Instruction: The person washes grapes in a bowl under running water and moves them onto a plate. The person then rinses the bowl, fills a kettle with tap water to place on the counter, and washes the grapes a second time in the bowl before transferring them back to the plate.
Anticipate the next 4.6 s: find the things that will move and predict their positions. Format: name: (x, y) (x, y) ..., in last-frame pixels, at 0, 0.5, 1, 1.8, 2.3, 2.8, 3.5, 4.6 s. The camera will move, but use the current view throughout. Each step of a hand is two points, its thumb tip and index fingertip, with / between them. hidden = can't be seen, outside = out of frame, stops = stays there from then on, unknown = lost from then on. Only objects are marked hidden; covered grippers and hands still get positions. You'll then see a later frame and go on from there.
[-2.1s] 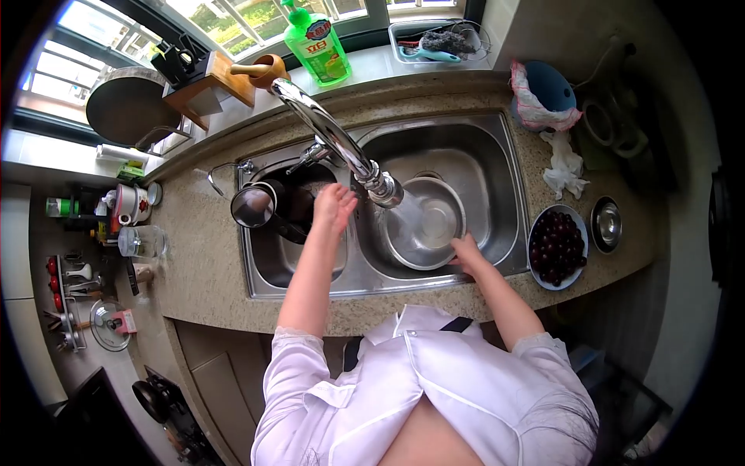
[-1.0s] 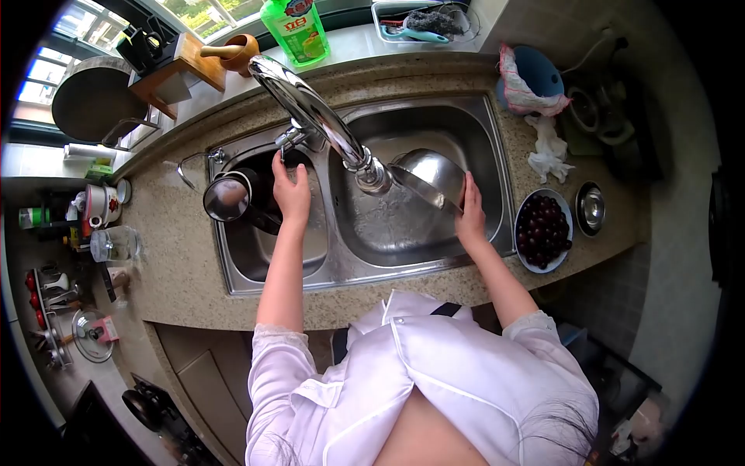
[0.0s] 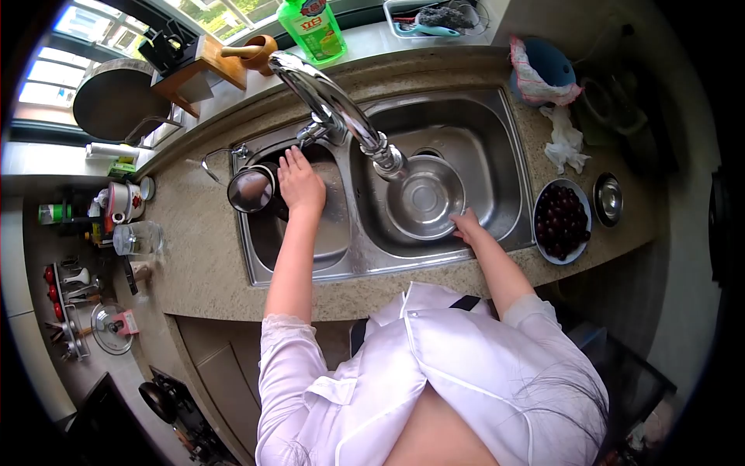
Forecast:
pale blue plate: (562, 221) (562, 221) (563, 222) (508, 198) (454, 195) (455, 183) (450, 191) (436, 201)
dark purple grapes: (561, 221) (561, 221) (561, 222) (507, 199) (445, 196) (425, 208) stops
left hand: (312, 173)/(293, 148) (331, 177)/(301, 151) (375, 168)/(359, 138) (409, 168)/(394, 152) (403, 168)/(378, 141) (404, 168)/(379, 141) stops
right hand: (448, 216)/(458, 207) (521, 258)/(514, 254) (557, 258)/(561, 249) (531, 233)/(532, 215) (480, 207)/(479, 190) (473, 182)/(476, 173) (485, 186)/(481, 177) (471, 218)/(465, 203)

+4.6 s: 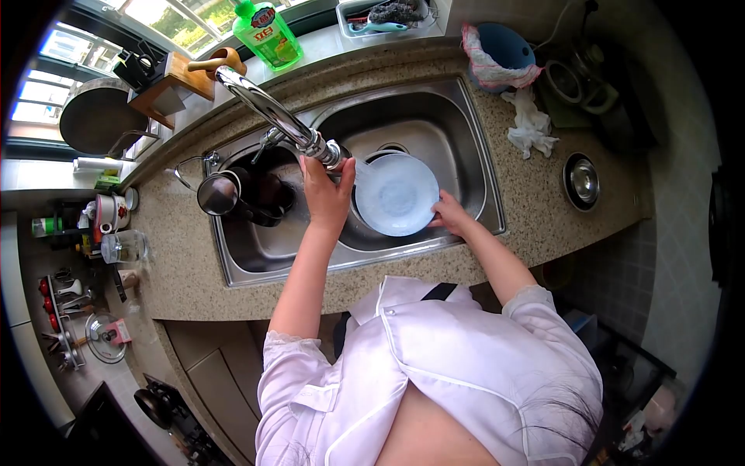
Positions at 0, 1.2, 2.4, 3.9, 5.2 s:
pale blue plate: (397, 195) (463, 175) (492, 182) (528, 196) (525, 201)
left hand: (350, 162)/(322, 137) (276, 168)/(259, 173) (344, 238)/(339, 224) (320, 301)/(315, 290) (202, 291)/(203, 283)
right hand: (433, 209)/(427, 194) (500, 198)/(496, 184) (533, 210)/(538, 188) (553, 219)/(566, 207) (268, 237)/(273, 210)

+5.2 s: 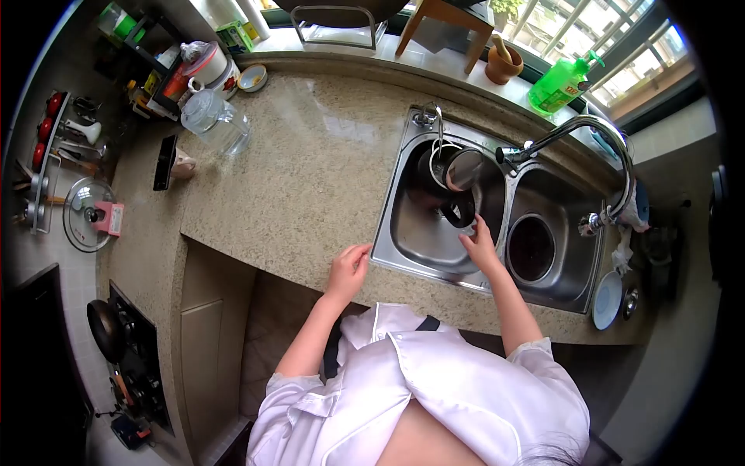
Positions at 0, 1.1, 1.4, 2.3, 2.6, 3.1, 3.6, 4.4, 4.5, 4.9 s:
dark electric kettle: (448, 179) (447, 178) (448, 178) (451, 181) (462, 209) (371, 319) outside outside outside outside
left hand: (363, 255)/(367, 246) (427, 117)/(433, 130) (436, 114)/(432, 130) (359, 195)/(365, 196) (391, 239)/(382, 215) (355, 416)/(252, 360) outside outside outside outside
right hand: (459, 237)/(474, 215) (453, 225)/(471, 214) (452, 224)/(470, 214) (467, 219)/(470, 217) (489, 249)/(493, 240) (435, 372)/(430, 351) outside outside outside outside

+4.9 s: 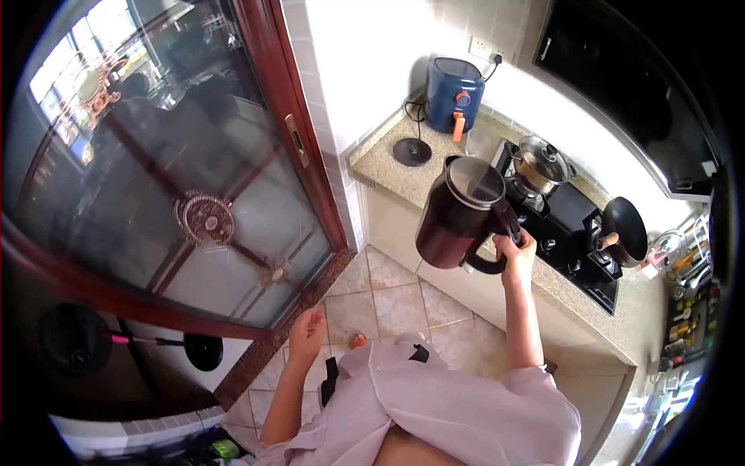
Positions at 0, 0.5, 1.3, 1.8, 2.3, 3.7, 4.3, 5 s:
dark electric kettle: (461, 214) (428, 119) (415, 112) (411, 102) (411, 100) hidden hidden hidden
left hand: (322, 322)/(322, 313) (319, 261)/(318, 255) (332, 233)/(330, 225) (321, 230)/(322, 225) (312, 229)/(315, 223) (481, 397)/(488, 395) outside unknown
right hand: (497, 237)/(500, 238) (448, 132)/(453, 137) (427, 125)/(433, 130) (406, 112)/(414, 114) (396, 106)/(407, 110) outside outside outside

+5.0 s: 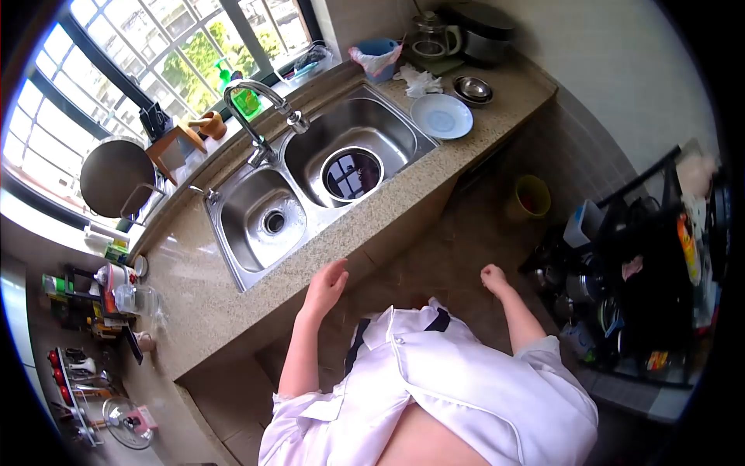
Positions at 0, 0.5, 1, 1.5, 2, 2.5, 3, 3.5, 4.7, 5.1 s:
left hand: (344, 275)/(345, 263) (319, 202)/(319, 193) (335, 188)/(329, 173) (342, 178)/(330, 186) (330, 173)/(343, 174) (330, 174)/(336, 183) (330, 176)/(344, 172) (335, 177)/(335, 186) (331, 176)/(337, 190) (332, 178)/(343, 178)
right hand: (481, 274)/(481, 274) (392, 171)/(389, 172) (359, 156)/(364, 158) (357, 175)/(349, 165) (338, 176)/(338, 173) (346, 162)/(344, 154) (334, 173)/(336, 171) (352, 156)/(352, 152) (345, 159)/(351, 157) (335, 173)/(341, 170)

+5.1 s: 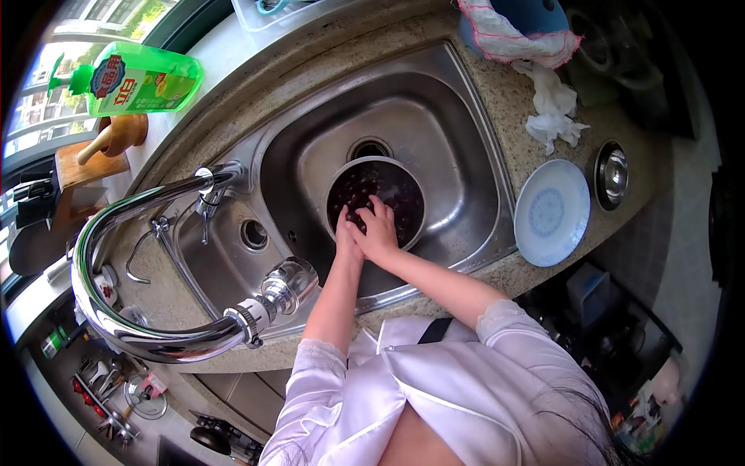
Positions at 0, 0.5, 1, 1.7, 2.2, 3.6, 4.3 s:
dark purple grapes: (370, 203) (366, 206) (374, 200) (370, 208) (370, 202) (346, 255) (470, 262)
left hand: (342, 204)/(360, 200) (345, 223)/(335, 217) (339, 202)/(355, 198) (346, 222)/(337, 215) (351, 198)/(369, 196) (319, 234)/(342, 223) (448, 228)/(469, 234)
right hand: (350, 223)/(361, 210) (365, 196)/(374, 172) (350, 216)/(352, 202) (392, 187)/(396, 174) (366, 201)/(372, 195) (331, 265)/(337, 260) (462, 270)/(471, 271)

